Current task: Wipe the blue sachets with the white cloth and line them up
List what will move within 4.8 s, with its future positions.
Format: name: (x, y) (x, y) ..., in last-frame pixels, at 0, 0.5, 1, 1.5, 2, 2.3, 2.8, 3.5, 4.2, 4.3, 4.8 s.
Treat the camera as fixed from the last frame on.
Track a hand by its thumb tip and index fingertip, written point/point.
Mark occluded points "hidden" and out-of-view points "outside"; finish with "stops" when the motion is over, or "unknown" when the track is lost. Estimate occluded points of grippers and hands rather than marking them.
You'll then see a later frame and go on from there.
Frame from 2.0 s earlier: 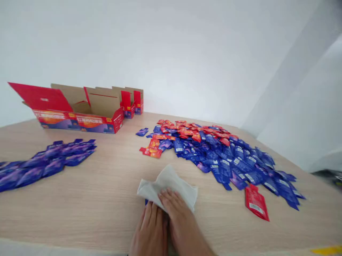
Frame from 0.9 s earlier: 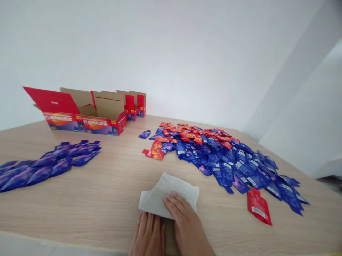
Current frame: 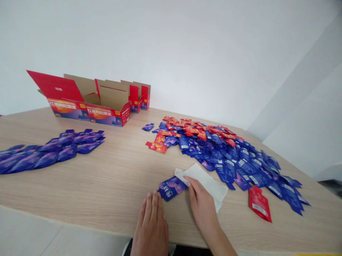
white cloth: (204, 183) (206, 180) (200, 185) (169, 187) (177, 184) (174, 185) (175, 186) (167, 191) (205, 181) (208, 182) (212, 182)
blue sachet: (173, 188) (175, 188) (173, 189) (171, 193) (168, 196) hidden hidden hidden (175, 188) (176, 187) (179, 186)
left hand: (164, 220)/(162, 198) (162, 220)/(162, 198) (166, 220)/(163, 199) (164, 220)/(165, 200) (163, 221)/(164, 200) (164, 220)/(163, 200) (163, 220)/(164, 201) (165, 221)/(165, 202) (162, 215)/(164, 197) (164, 206)/(164, 187) (167, 184)/(170, 184)
right hand: (190, 185)/(182, 178) (188, 182)/(185, 173) (185, 189)/(181, 177) (168, 200)/(162, 185) (173, 196)/(165, 184) (172, 196)/(166, 182) (171, 200)/(164, 187) (174, 199)/(168, 184) (198, 188)/(195, 178) (203, 188)/(199, 179) (216, 180)/(210, 177)

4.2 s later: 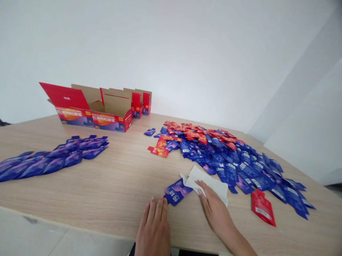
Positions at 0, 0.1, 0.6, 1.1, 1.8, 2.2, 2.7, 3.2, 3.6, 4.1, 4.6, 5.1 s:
white cloth: (207, 184) (210, 185) (213, 185) (185, 189) (215, 186) (201, 190) (204, 189) (208, 190) (207, 191) (197, 194) (207, 194) (229, 192)
blue sachet: (178, 191) (179, 190) (181, 189) (178, 206) (184, 198) (186, 199) (189, 197) (192, 198) (191, 198) (195, 200) (199, 202) (201, 195)
left hand: (165, 219)/(167, 200) (167, 209)/(167, 190) (169, 187)/(172, 187) (165, 218)/(175, 203) (173, 225)/(175, 203) (176, 229)/(174, 208) (194, 222)/(191, 199) (195, 220)/(191, 199) stops
right hand: (200, 191)/(197, 181) (205, 191)/(201, 182) (217, 183)/(212, 179) (180, 205)/(171, 189) (203, 193)/(199, 182) (194, 203)/(188, 188) (196, 202)/(189, 188) (203, 200)/(196, 185) (202, 200)/(195, 185) (199, 208)/(190, 193) (205, 204)/(197, 191) (213, 201)/(208, 186)

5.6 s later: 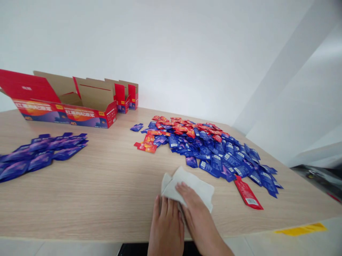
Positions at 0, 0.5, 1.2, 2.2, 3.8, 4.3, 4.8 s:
white cloth: (189, 188) (201, 186) (193, 187) (203, 184) hidden (215, 186) (215, 185)
blue sachet: (187, 191) (185, 193) hidden (184, 192) (135, 171) (88, 155) (84, 151)
left hand: (182, 213)/(180, 194) (179, 212)/(179, 194) (179, 213)/(179, 195) (177, 214)/(178, 195) (139, 181)/(148, 170) (94, 169)/(106, 160) unknown
right hand: (190, 198)/(182, 184) (196, 198)/(190, 185) (192, 201)/(183, 187) (198, 194)/(192, 181) unknown

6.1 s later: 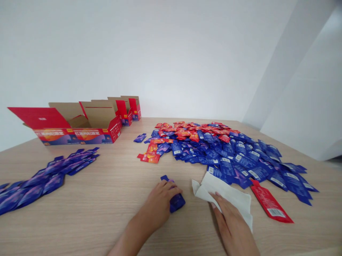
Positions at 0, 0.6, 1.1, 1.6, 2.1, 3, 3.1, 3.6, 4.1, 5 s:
white cloth: (224, 196) (223, 196) (197, 186) (220, 187) (206, 188) (188, 191) (180, 192) (200, 188) (205, 185) (202, 188)
blue sachet: (174, 196) (177, 196) (180, 199) (179, 200) (176, 197) (169, 203) (170, 202) (175, 199) (177, 197) (176, 195)
left hand: (165, 200)/(182, 190) (169, 209)/(172, 194) (170, 222)/(170, 198) (166, 229)/(170, 203) (163, 227)/(168, 205) (162, 227)/(169, 206) (162, 227)/(169, 207) (162, 225)/(167, 205) stops
right hand: (214, 208)/(209, 195) (214, 207)/(209, 195) (202, 199)/(199, 186) (202, 195)/(200, 183) (193, 197)/(190, 183) (184, 202)/(178, 187) (180, 206)/(172, 192) (190, 200)/(183, 187) (192, 197)/(188, 184) (191, 195)/(186, 181)

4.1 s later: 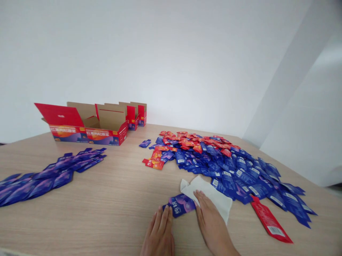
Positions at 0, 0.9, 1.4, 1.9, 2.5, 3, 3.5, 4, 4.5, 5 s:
white cloth: (208, 196) (205, 198) (179, 202) (190, 199) (204, 199) (175, 202) (198, 195) (210, 195) (180, 202) (198, 190)
blue sachet: (180, 206) (178, 203) (175, 206) (171, 210) (176, 204) (177, 205) (177, 207) (180, 201) stops
left hand: (164, 231)/(171, 212) (164, 231)/(170, 212) (163, 232)/(171, 213) (164, 233)/(172, 213) (163, 231)/(170, 213) (163, 233)/(172, 214) (164, 235)/(173, 213) stops
right hand: (195, 207)/(190, 194) (194, 204)/(190, 189) (180, 212)/(174, 197) (184, 212)/(174, 198) (188, 203)/(183, 190) (180, 213)/(172, 199) (188, 210)/(179, 197) (191, 201)/(185, 189) (184, 209)/(175, 195) (188, 205)/(179, 193)

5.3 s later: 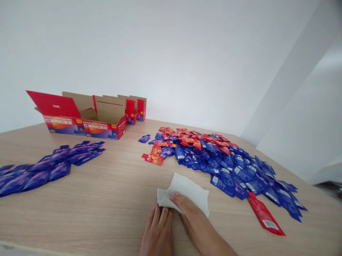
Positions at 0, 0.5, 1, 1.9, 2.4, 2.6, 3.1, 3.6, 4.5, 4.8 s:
white cloth: (184, 193) (193, 184) (183, 194) (202, 180) (203, 186) (204, 185) (204, 185) (184, 198) (206, 195) (192, 197)
blue sachet: (177, 198) (175, 196) (176, 195) (177, 192) (175, 197) (178, 195) (176, 200) (177, 201) (179, 204) (177, 212)
left hand: (161, 230)/(172, 209) (160, 229)/(172, 207) (161, 230)/(173, 208) (160, 230)/(172, 207) (166, 219)/(168, 201) (173, 207)/(172, 192) (163, 200)/(163, 191) (163, 228)/(175, 211) (172, 239)/(171, 216) (182, 241)/(174, 219)
right hand: (186, 205)/(176, 193) (183, 201)/(175, 188) (183, 202)/(174, 190) (186, 193)/(179, 183) (195, 189)/(190, 180) (197, 188)/(192, 178) (204, 184)/(199, 180) (179, 210)/(170, 197) (189, 204)/(183, 191) (187, 211)/(177, 198)

